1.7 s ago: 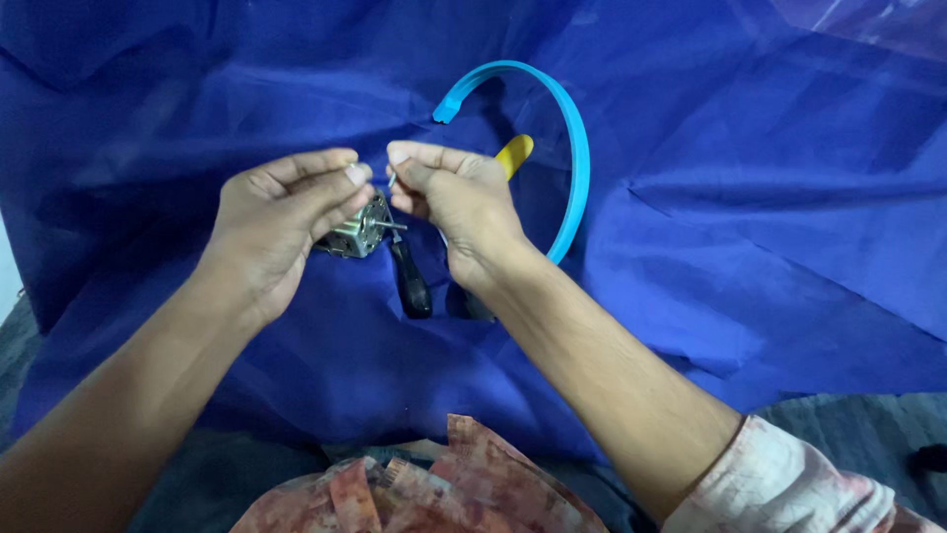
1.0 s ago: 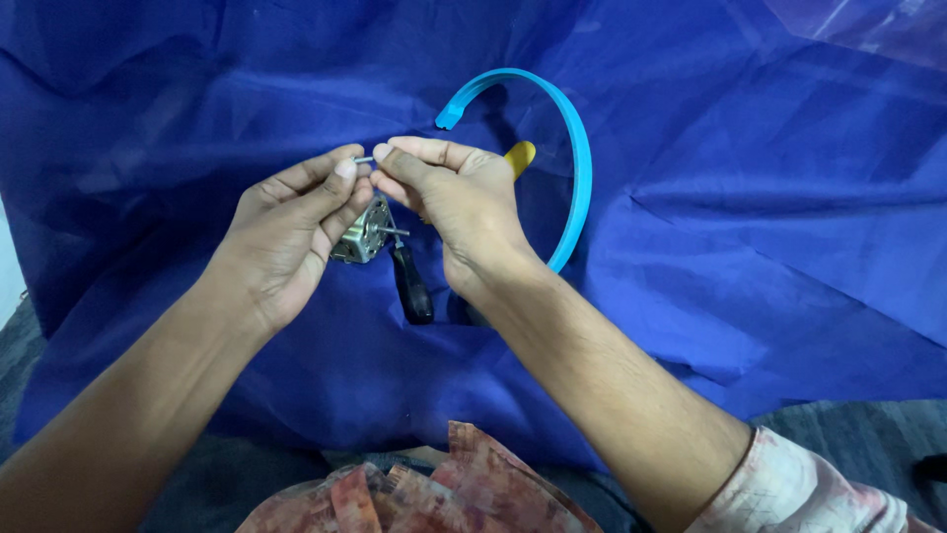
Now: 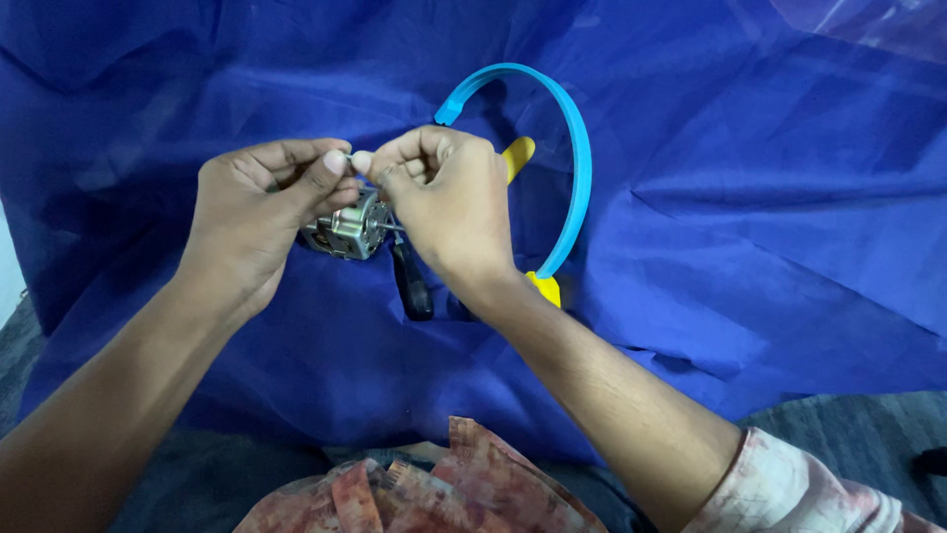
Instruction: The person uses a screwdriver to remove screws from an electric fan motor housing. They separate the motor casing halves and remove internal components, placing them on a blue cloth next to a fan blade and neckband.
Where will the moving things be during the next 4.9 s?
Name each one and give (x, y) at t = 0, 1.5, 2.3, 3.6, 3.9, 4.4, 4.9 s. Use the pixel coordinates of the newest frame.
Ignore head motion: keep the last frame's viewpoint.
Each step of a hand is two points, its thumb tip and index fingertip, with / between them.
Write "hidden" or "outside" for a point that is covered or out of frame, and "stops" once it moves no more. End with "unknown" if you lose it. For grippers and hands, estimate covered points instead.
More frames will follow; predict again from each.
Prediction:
long metal bolt: (349, 157) (382, 175) (391, 187) (376, 189) (379, 178) (380, 182) (381, 187)
left hand: (338, 156)/(347, 149) (357, 177)/(366, 167) (366, 181)/(382, 183) (360, 174)/(375, 174) (364, 177)/(373, 168) (367, 185)/(380, 191) (364, 187)/(377, 201)
right hand: (372, 157)/(376, 166) (415, 142)/(399, 220) (408, 142)/(397, 219) (393, 169)/(394, 229) (386, 175)/(386, 221) stops

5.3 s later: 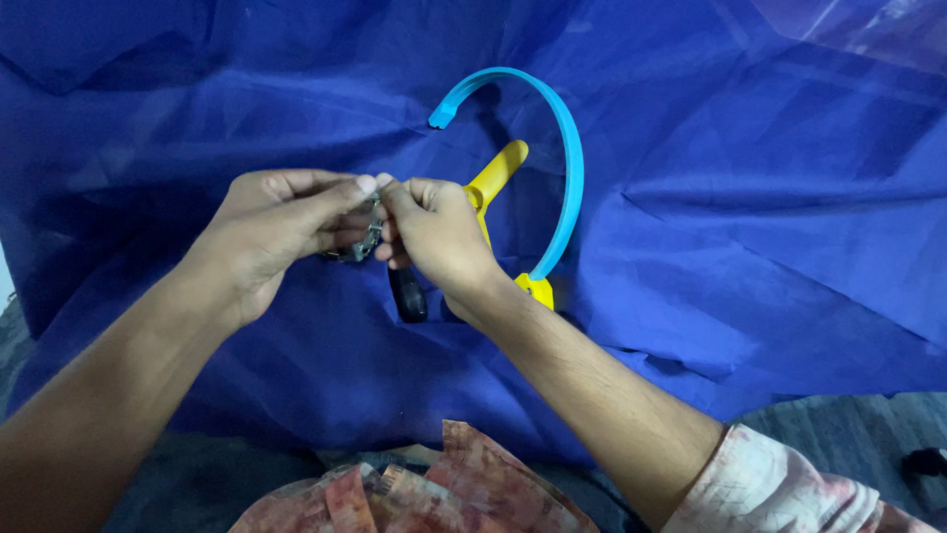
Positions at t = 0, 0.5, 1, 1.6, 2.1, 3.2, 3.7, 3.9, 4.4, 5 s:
long metal bolt: (376, 191) (370, 208) (364, 224) (266, 209) hidden hidden hidden hidden hidden hidden
motor body with copper windings and shaft: (339, 253) (339, 253) (339, 253) (339, 253) (339, 253) (328, 215) (323, 226) (321, 236) (321, 243) (319, 233)
round metal motor end cover: (365, 240) (365, 240) (365, 240) (365, 240) (365, 240) (359, 227) (344, 215) (331, 210) (330, 227) (356, 232)
black-handled screwdriver: (404, 281) (404, 281) (404, 281) (404, 281) (404, 281) (425, 235) (425, 231) (424, 230) (415, 252) hidden
left hand: (357, 192)/(368, 200) (366, 203)/(374, 201) (365, 232)/(374, 217) (255, 211)/(253, 206) (286, 215)/(273, 191) (365, 241)/(309, 192) (331, 237)/(296, 206) (313, 227)/(290, 210) (309, 247)/(288, 209) (294, 213)/(317, 214)
right hand: (381, 174)/(380, 220) (380, 181)/(380, 224) (381, 202)/(380, 244) (389, 225)/(388, 253) (414, 250)/(425, 252) (437, 239)/(435, 265) (413, 258)/(431, 258) (408, 254)/(419, 266) (413, 270)/(423, 242) (342, 273)/(371, 197)

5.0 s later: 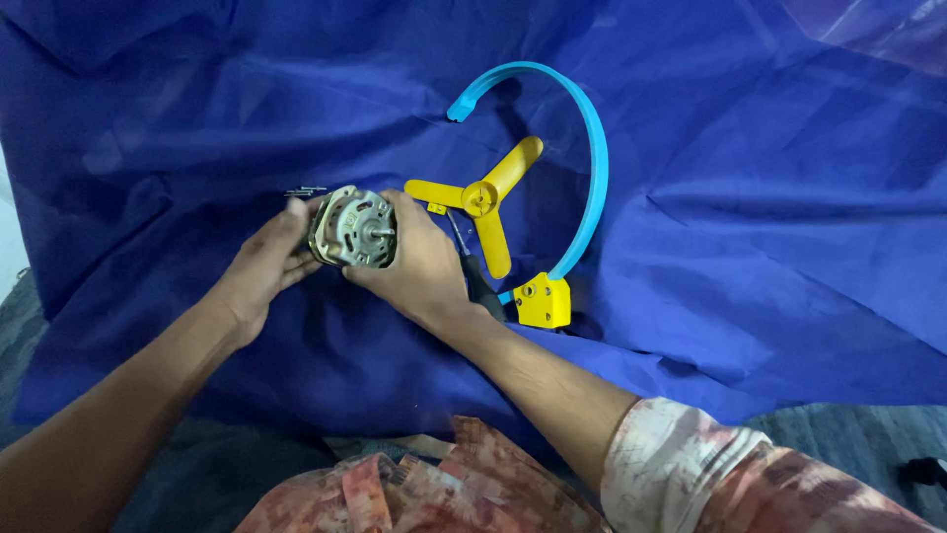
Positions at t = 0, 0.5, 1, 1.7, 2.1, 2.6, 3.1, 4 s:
motor body with copper windings and shaft: (326, 230) (325, 226) (338, 234) (345, 206) stops
round metal motor end cover: (363, 230) (372, 217) (423, 204) (381, 230) (313, 234) (331, 242) (319, 229) (311, 229)
black-handled screwdriver: hidden hidden (413, 264) (409, 260) (407, 257) (421, 214) (403, 228) (406, 220)
left hand: (301, 207)/(324, 208) (303, 221)/(314, 204) (294, 228)/(313, 215) (346, 235)/(354, 228) (293, 220)/(300, 203) (290, 213)/(315, 209) (265, 195)/(286, 198) (258, 223)/(293, 203)
right hand: (348, 269)/(379, 192) (366, 257)/(394, 177) (428, 203)/(426, 209) (359, 268)/(406, 188) (399, 246)/(419, 257) (432, 212)/(427, 236) (411, 238)/(427, 239) (415, 245)/(426, 218)

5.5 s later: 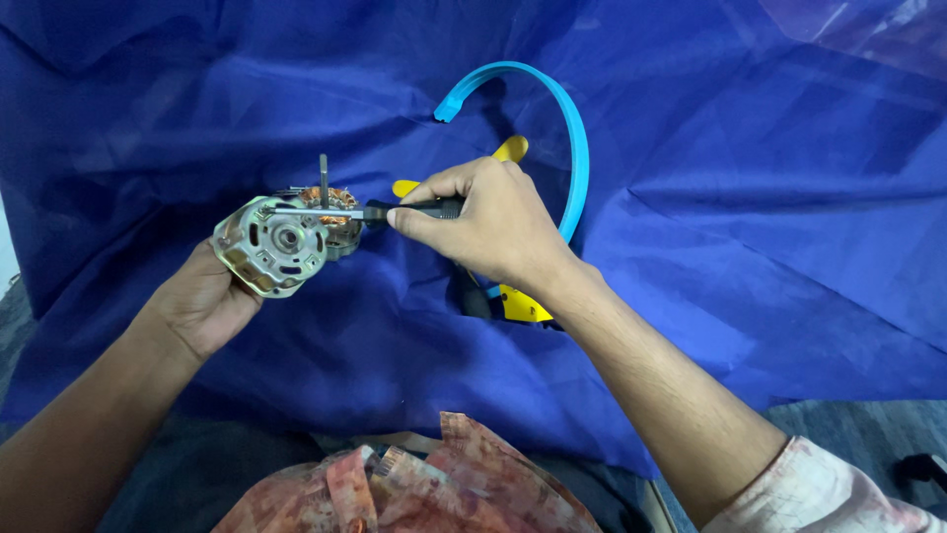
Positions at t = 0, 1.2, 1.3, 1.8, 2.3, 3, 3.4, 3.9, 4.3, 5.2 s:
round metal motor end cover: (277, 244) (273, 259) (273, 260) (275, 256) (279, 239) (301, 232) (301, 237) (294, 234) (292, 231) (290, 224)
left hand: (261, 221)/(273, 210) (252, 225)/(272, 221) (256, 226)/(276, 221) (251, 224)/(271, 216) (250, 200)/(275, 202) (265, 214)/(278, 215) (262, 214)/(273, 205) (257, 210)/(254, 202) (255, 209)/(252, 202) (261, 209)/(274, 195)
right hand: (403, 221)/(413, 208) (390, 210)/(410, 197) (408, 192)/(429, 220) (410, 186)/(426, 199) (411, 192)/(422, 161) (408, 208)/(433, 200) (406, 206)/(426, 181) (404, 197)/(420, 204) (402, 205)/(411, 191) (405, 208)/(417, 163)

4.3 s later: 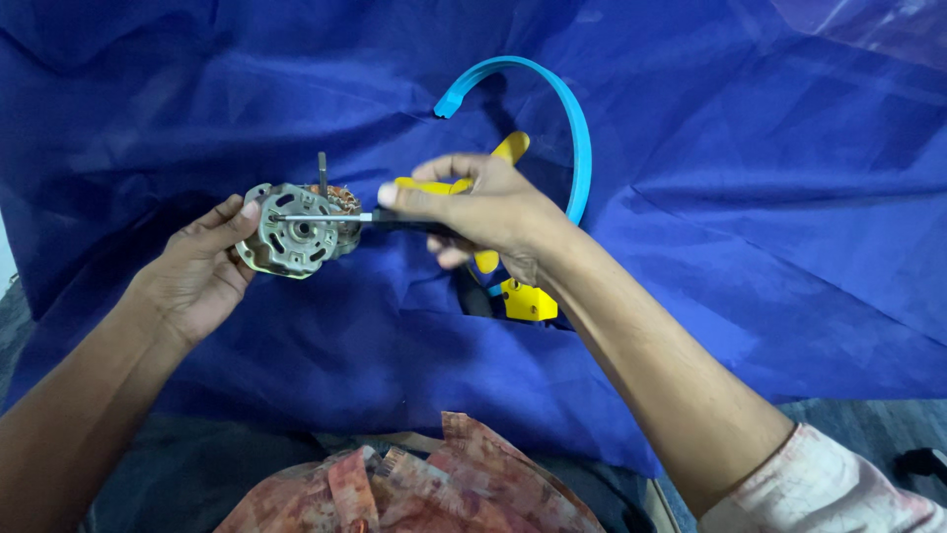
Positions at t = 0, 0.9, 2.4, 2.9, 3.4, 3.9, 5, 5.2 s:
black-handled screwdriver: (392, 218) (395, 213) (424, 212) (427, 228) (417, 233) (414, 264) (398, 232) (401, 250)
left hand: (255, 208)/(251, 201) (260, 208)/(273, 194) (276, 195)/(280, 181) (277, 198)/(281, 186) (273, 204)/(267, 194) (270, 207)/(261, 193) (258, 205)/(245, 202) (253, 205)/(244, 199)
right hand: (402, 203)/(411, 188) (405, 205)/(416, 160) (452, 176)/(463, 176) (445, 211)/(445, 236) (421, 228)/(444, 259) (425, 237)/(417, 296) (405, 249)/(399, 211) (402, 223)/(423, 265)

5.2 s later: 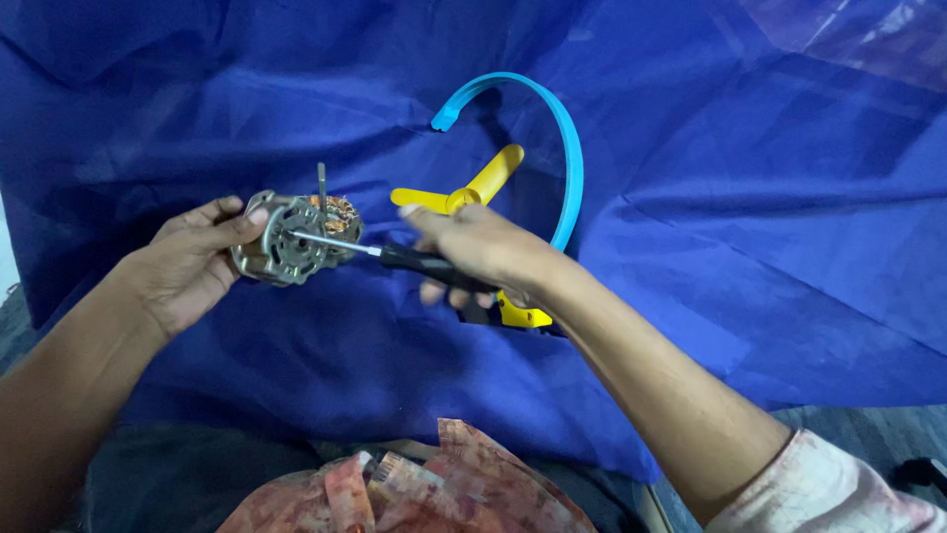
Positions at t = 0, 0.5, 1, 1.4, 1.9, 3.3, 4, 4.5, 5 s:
black-handled screwdriver: (401, 258) (407, 246) (411, 240) (415, 232) (418, 234) (423, 234) (417, 229) stops
right hand: (402, 231)/(422, 273) (419, 220)/(423, 252) (426, 210)/(420, 230) (431, 213)/(427, 213) (433, 217)/(427, 211) (449, 212)/(439, 206) (432, 236)/(434, 195) (425, 225)/(434, 198) (429, 226)/(434, 193)

